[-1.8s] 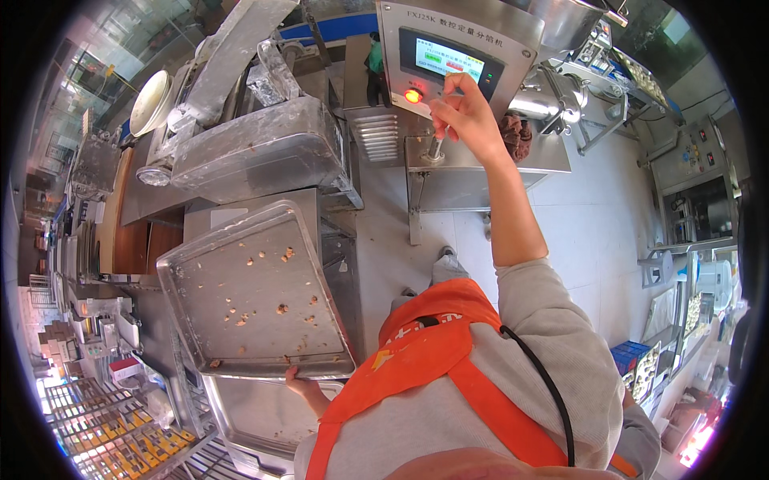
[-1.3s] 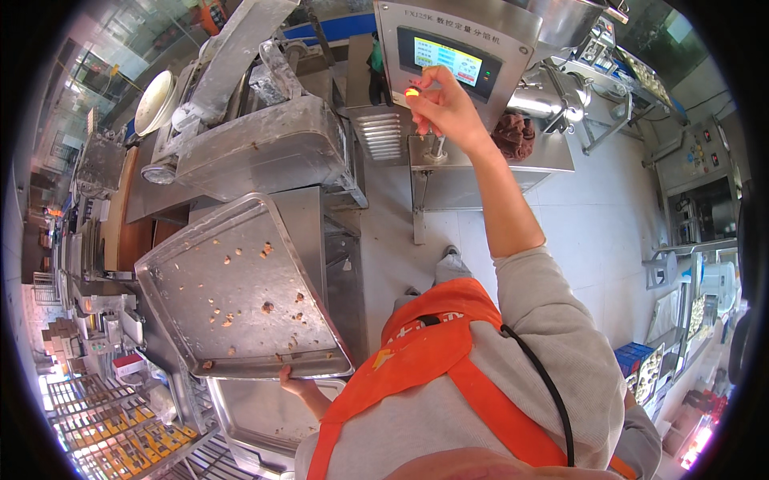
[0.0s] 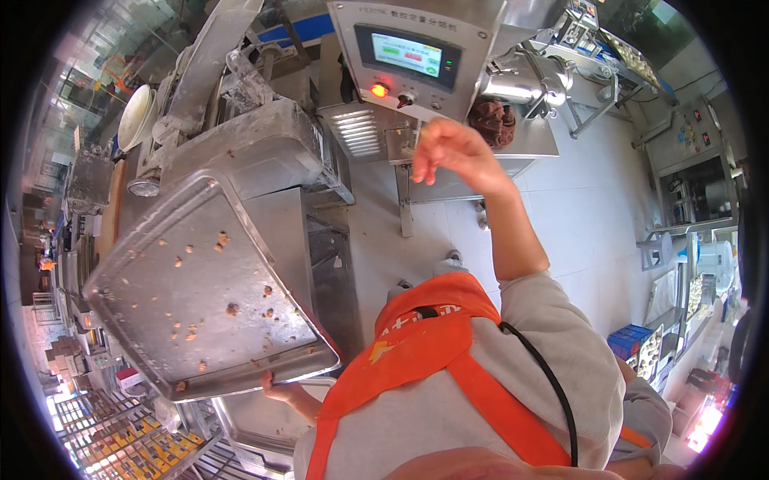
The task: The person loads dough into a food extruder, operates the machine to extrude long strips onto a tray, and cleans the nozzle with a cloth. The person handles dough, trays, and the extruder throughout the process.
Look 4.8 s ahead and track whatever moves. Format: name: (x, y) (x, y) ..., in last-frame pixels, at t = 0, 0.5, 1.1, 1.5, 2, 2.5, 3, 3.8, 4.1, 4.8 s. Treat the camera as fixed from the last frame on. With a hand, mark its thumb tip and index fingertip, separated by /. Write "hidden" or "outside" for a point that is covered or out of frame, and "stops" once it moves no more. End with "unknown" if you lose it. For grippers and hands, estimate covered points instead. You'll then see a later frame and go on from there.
metal baking tray: (207, 292) (231, 155) (605, 158) (667, 167) (673, 114) (621, 15) outside (450, 1) stops
left hand: (265, 373)/(257, 358) (301, 364)/(274, 337) (585, 257)/(570, 222) (650, 214)/(645, 194) (650, 138)/(647, 132) (606, 16)/(597, 8) outside (429, 22)/(431, 26) (432, 34)/(434, 38) (432, 35)/(427, 43)
right hand: (432, 150)/(437, 155) (598, 159)/(605, 159) (648, 209)/(642, 202) (683, 234)/(680, 231) (708, 145)/(706, 135) (661, 48)/(654, 43) outside outside stops

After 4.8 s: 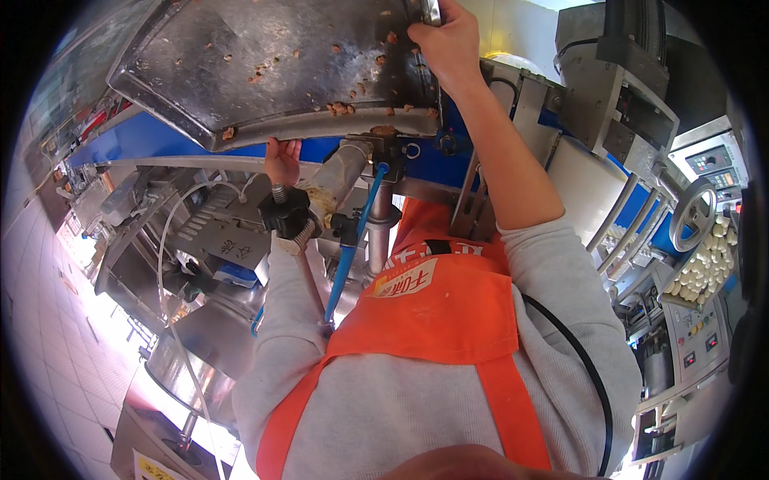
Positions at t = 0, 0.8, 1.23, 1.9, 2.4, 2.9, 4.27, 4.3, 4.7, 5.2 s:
metal baking tray: (286, 66) (277, 70) (281, 71) (280, 73) (281, 73) (284, 73) (291, 72) (291, 72) (295, 69) (289, 36)
left hand: (267, 139)/(274, 129) (265, 145)/(275, 135) (263, 145)/(273, 134) (264, 146)/(274, 135) (266, 146)/(274, 135) (267, 146)/(274, 135) (268, 145)/(275, 135) (268, 145)/(275, 135) (268, 143)/(275, 135) (289, 119)/(298, 114)
right hand: (410, 30)/outside (397, 42)/outside (403, 44)/(400, 1) (407, 44)/(402, 1) (406, 44)/(402, 0) (406, 44)/(402, 3) (413, 42)/(411, 15) (413, 42)/(411, 15) (416, 39)/(416, 15) (446, 16)/outside

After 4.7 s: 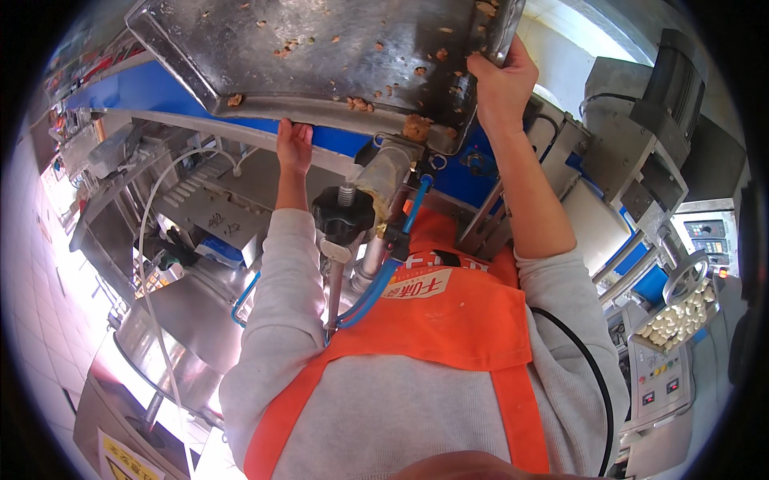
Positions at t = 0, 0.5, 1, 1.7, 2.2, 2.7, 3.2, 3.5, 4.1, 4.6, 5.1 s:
metal baking tray: (329, 50) (329, 15) outside outside (340, 2) (311, 42) (331, 30) (345, 24) (339, 33) stops
left hand: (278, 121)/(287, 114) (304, 100)/(313, 97) (310, 80)/(327, 82) (333, 98)/(344, 104) (352, 108)/(339, 95) (339, 134)/(313, 116) (314, 115)/(310, 112) (315, 94)/(318, 93) (311, 100)/(317, 106) (316, 96)/(321, 100) (317, 96)/(319, 101)
right hand: (469, 54)/(475, 30) (498, 38)/(508, 16) outside outside (507, 13)/outside (469, 27)/(470, 6) (493, 17)/outside (498, 20)/(500, 2) (499, 20)/outside (498, 18)/outside (495, 19)/outside

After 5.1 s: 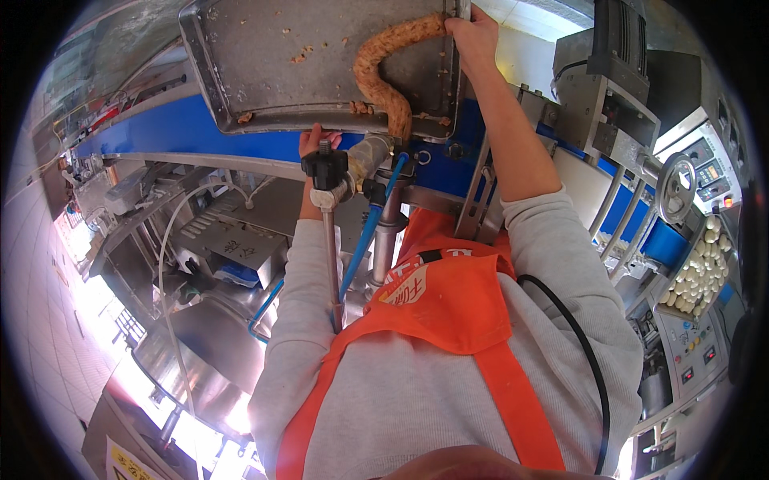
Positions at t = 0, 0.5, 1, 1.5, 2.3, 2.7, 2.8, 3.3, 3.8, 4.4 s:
long speckled dough strip: (367, 67) (367, 67) (367, 67) (367, 67) (367, 67) (367, 67) (367, 67) (367, 67) (397, 61) (404, 56)
left hand: (315, 122)/(317, 127) (315, 124)/(316, 127) (314, 124)/(317, 127) (315, 124)/(317, 128) (315, 126)/(316, 129) (310, 130)/(313, 131) (311, 130)/(313, 131) (316, 129)/(322, 131) (382, 106)/(384, 114) (405, 115)/(406, 107)

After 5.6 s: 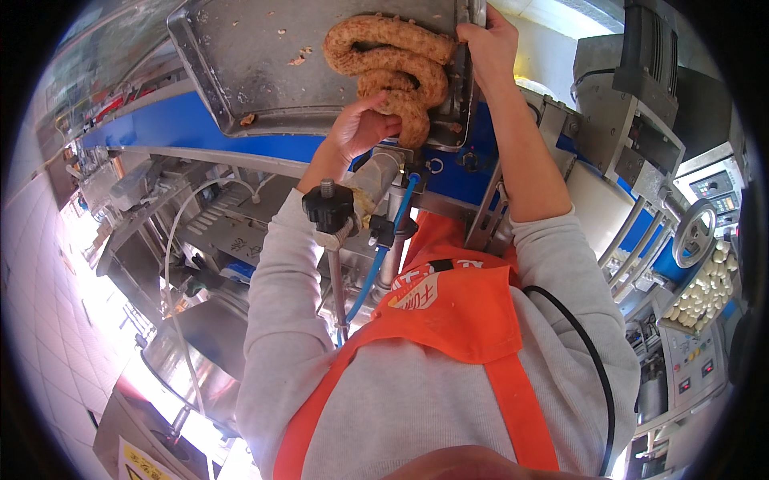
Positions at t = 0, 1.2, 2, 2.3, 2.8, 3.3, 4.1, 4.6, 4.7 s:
long speckled dough strip: (392, 65) (341, 49) (335, 53) (333, 54) (326, 51) (327, 53) (326, 49) (315, 49) (315, 50)
left hand: (381, 94)/(397, 92) (300, 73)/(312, 49) (393, 85)/(410, 89) (369, 82)/(380, 76) (308, 82)/(325, 67) (373, 100)/(385, 106) (337, 70)/(354, 63) (275, 73)/(293, 56) (275, 73)/(289, 59)

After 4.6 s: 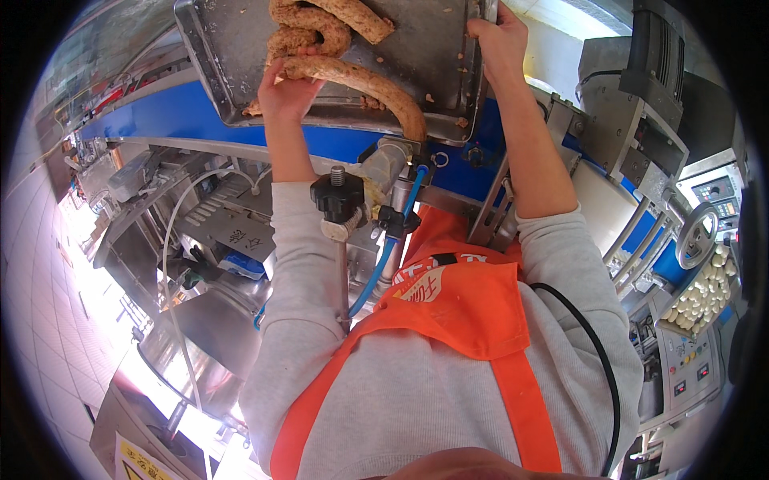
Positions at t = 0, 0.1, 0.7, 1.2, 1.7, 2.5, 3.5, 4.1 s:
short speckled dough strip: hidden hidden hidden hidden hidden (422, 93) (315, 62) (334, 62)
left hand: (280, 62)/(298, 46) (280, 62)/(294, 48) (398, 84)/(413, 89) (396, 64)/(411, 59) (310, 55)/(345, 40) (429, 102)/(431, 95) (300, 51)/(302, 39) (383, 103)/(386, 101)

